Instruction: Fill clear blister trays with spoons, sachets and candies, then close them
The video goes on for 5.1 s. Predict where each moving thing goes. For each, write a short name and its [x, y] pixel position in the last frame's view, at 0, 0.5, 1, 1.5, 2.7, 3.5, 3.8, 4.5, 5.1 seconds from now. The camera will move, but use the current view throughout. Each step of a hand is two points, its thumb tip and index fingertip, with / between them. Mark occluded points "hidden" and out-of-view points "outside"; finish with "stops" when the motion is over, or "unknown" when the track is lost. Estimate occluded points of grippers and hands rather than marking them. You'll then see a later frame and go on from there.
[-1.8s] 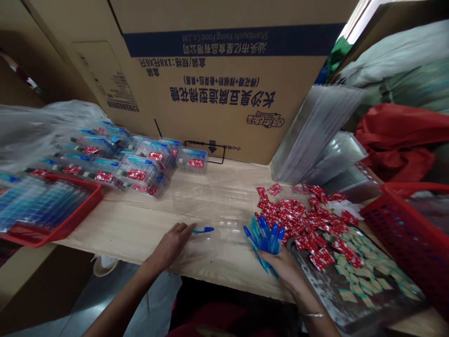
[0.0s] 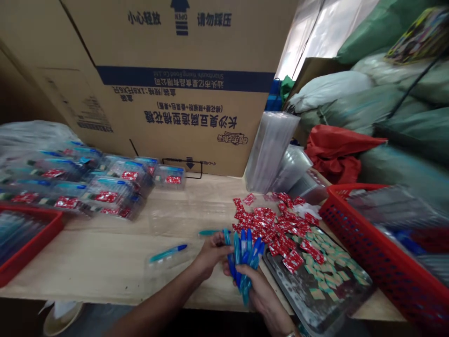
bunch of blue spoons: [243, 257] [247, 253] [234, 253] [253, 254] [250, 253] [253, 258] [255, 258] [256, 260] [253, 257]
blue plastic spoon: [227, 243] [166, 206] stops
blue plastic spoon: hidden hidden [213, 231] [212, 203] stops
blue plastic spoon: hidden hidden hidden hidden [240, 238] [199, 180] stops
blue plastic spoon: hidden hidden hidden hidden hidden hidden hidden [236, 215] [245, 227]
left hand: [237, 249]/[232, 245] [169, 202]/[162, 206] [206, 239]/[206, 230] [211, 201]/[205, 200] [247, 245]/[242, 239] [202, 182]/[205, 180] [208, 186]/[209, 182] [238, 216]/[237, 214] [248, 230]/[244, 228]
right hand: [235, 264]/[230, 260] [234, 262]/[237, 266] [223, 267]/[225, 268] [241, 263]/[241, 262] [234, 258]/[236, 257] [242, 263]/[239, 256] stops

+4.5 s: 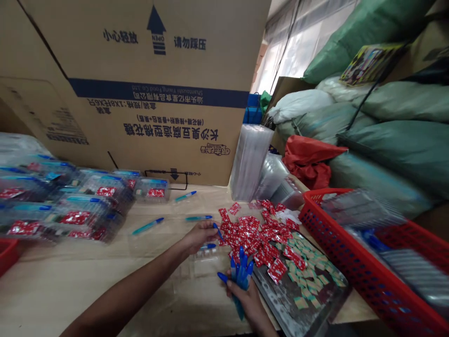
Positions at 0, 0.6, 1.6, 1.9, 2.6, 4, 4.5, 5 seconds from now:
bunch of blue spoons: [241, 276] [238, 273] [238, 275] [237, 273] [236, 273] hidden [309, 288] [392, 265]
blue plastic spoon: [217, 230] [225, 243] [221, 247] [217, 247] [225, 262] [219, 191] [215, 194] [215, 194]
left hand: [221, 230]/[221, 228] [231, 245]/[228, 242] [232, 254]/[228, 250] [228, 254]/[222, 252] [231, 271]/[231, 273] [223, 194]/[222, 191] [191, 240]/[198, 230] [128, 292]/[134, 279]
right hand: [228, 280]/[227, 272] [227, 280]/[227, 274] [226, 281]/[226, 276] [224, 282]/[225, 278] [223, 283]/[229, 285] unknown

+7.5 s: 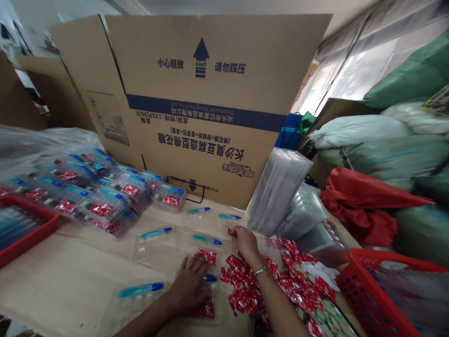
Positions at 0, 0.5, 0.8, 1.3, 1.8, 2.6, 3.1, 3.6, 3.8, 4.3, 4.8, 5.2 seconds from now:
red sachet: hidden hidden hidden hidden hidden [190, 239] [163, 247] stops
red sachet: hidden hidden hidden hidden hidden [234, 247] [202, 265] [158, 291] [128, 325] [144, 317] stops
left hand: [208, 295]/[212, 266] [208, 240]/[211, 225] [207, 221]/[205, 209] [193, 215]/[194, 206] [185, 238]/[189, 233] [182, 246]/[189, 242] [164, 252]/[166, 246] [126, 279]/[133, 263] [129, 308]/[133, 281] [153, 320]/[163, 280] [175, 294]/[182, 263] [178, 319]/[193, 286]
right hand: [235, 237]/[231, 235] [255, 238]/[252, 241] [249, 236]/[250, 236] [238, 221]/[236, 221] [239, 229]/[236, 230] [238, 248]/[236, 246] [207, 230]/[205, 232] [167, 279]/[161, 279] [143, 320]/[139, 326] [208, 315]/[204, 303] outside/[214, 324] outside

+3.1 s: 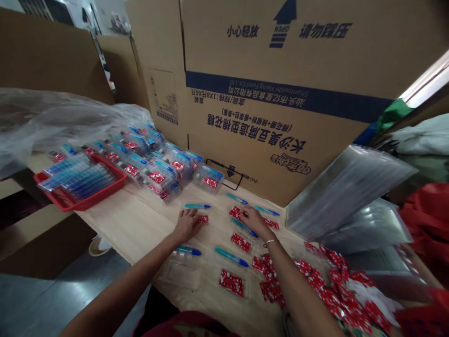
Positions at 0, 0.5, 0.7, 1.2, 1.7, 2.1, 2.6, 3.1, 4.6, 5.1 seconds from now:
red sachet: [239, 244] [198, 252] [176, 270] [196, 268] stops
pile of red sachets: [305, 286] [305, 286] [305, 286] [305, 286] [305, 286] [305, 286] [301, 282] [309, 277] [318, 279] [318, 279]
left hand: [203, 224]/[204, 219] [176, 236]/[179, 225] [177, 258]/[179, 239] [194, 273]/[202, 246] [212, 260]/[219, 238] [212, 280]/[227, 259] [264, 290]/[283, 272] [293, 270]/[307, 263] unknown
right hand: [243, 215]/[240, 217] [207, 247]/[201, 245] [187, 270]/[184, 273] [241, 287]/[237, 276] [248, 314]/[246, 296] outside [315, 324]/[317, 295] [339, 293]/[337, 275] [360, 270]/[366, 266] outside

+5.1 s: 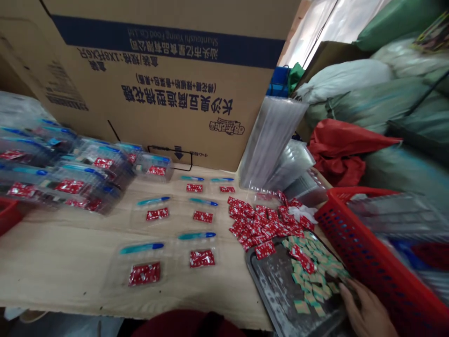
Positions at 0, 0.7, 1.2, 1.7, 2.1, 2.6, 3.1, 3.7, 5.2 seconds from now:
metal tray of green packets: [302, 286] [269, 273] [260, 277] [270, 278] stops
red sachet: [302, 258] [302, 258] [302, 258] [271, 243] hidden hidden hidden hidden hidden
right hand: [339, 285]/[338, 279] [295, 289]/[309, 279] [286, 280]/[289, 269] [278, 246]/[276, 239] [261, 264]/[252, 263] [246, 281]/[241, 283] [251, 277]/[246, 280] [259, 271]/[255, 269] [257, 269]/[250, 268]

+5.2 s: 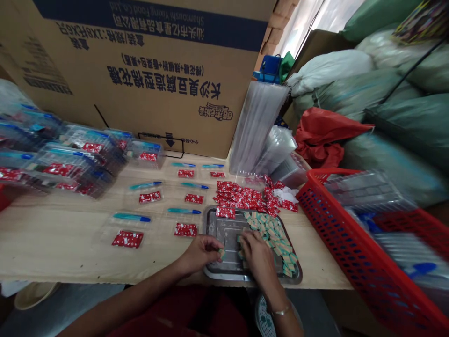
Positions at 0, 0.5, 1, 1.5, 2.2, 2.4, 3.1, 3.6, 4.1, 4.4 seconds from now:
small stack of green-beige packets: [221, 253] [212, 248] [185, 259] [157, 232] hidden hidden [165, 228] stops
small stack of green-beige packets: hidden hidden hidden hidden hidden hidden hidden [225, 245] [220, 241] [215, 238]
left hand: [226, 261]/[223, 253] [218, 252]/[215, 243] [190, 265]/[190, 252] [156, 247]/[161, 252] [170, 244]/[170, 234] [179, 238]/[180, 231] [221, 248]/[225, 250] [228, 247]/[222, 244] [222, 241]/[216, 237] [216, 239]/[211, 235]
right hand: [241, 240]/[235, 240] [217, 246]/[217, 250] [194, 260]/[192, 263] [166, 230]/[161, 229] [231, 238]/[227, 237] [257, 256]/[253, 255] [242, 246]/[245, 252] [227, 243]/[229, 248] [230, 240]/[226, 245] [225, 246]/[222, 248]

